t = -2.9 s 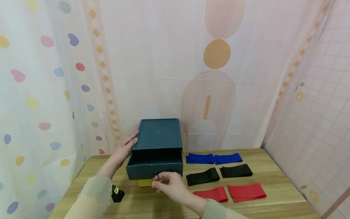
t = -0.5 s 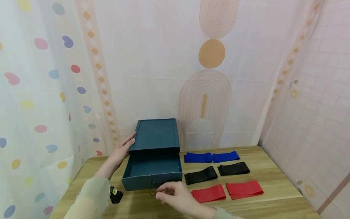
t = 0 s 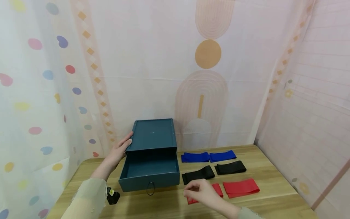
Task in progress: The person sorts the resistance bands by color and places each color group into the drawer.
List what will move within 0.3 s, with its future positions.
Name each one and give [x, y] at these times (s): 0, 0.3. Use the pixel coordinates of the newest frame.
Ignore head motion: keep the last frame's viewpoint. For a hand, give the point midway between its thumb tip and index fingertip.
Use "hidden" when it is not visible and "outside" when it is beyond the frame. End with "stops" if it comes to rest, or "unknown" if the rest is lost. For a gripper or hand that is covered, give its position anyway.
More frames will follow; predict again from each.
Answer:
right hand: [176, 191] [192, 185]

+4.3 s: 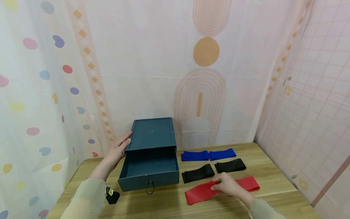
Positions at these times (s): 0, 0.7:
red resistance band: [202, 193] [200, 185]
right hand: [201, 186] [198, 175]

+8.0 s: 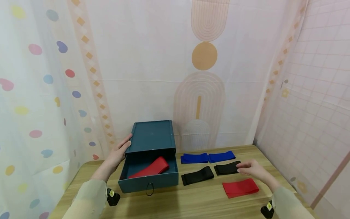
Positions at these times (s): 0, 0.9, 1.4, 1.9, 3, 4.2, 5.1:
red resistance band: [241, 188] [241, 188] [240, 188] [241, 188] [241, 187] [237, 173] hidden
right hand: [228, 168] [241, 176] [240, 181] [242, 182] [242, 178] [233, 162] unknown

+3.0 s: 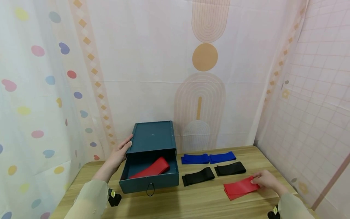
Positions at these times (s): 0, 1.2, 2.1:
red resistance band: [241, 188] [238, 174] hidden
right hand: [243, 179] [234, 163] unknown

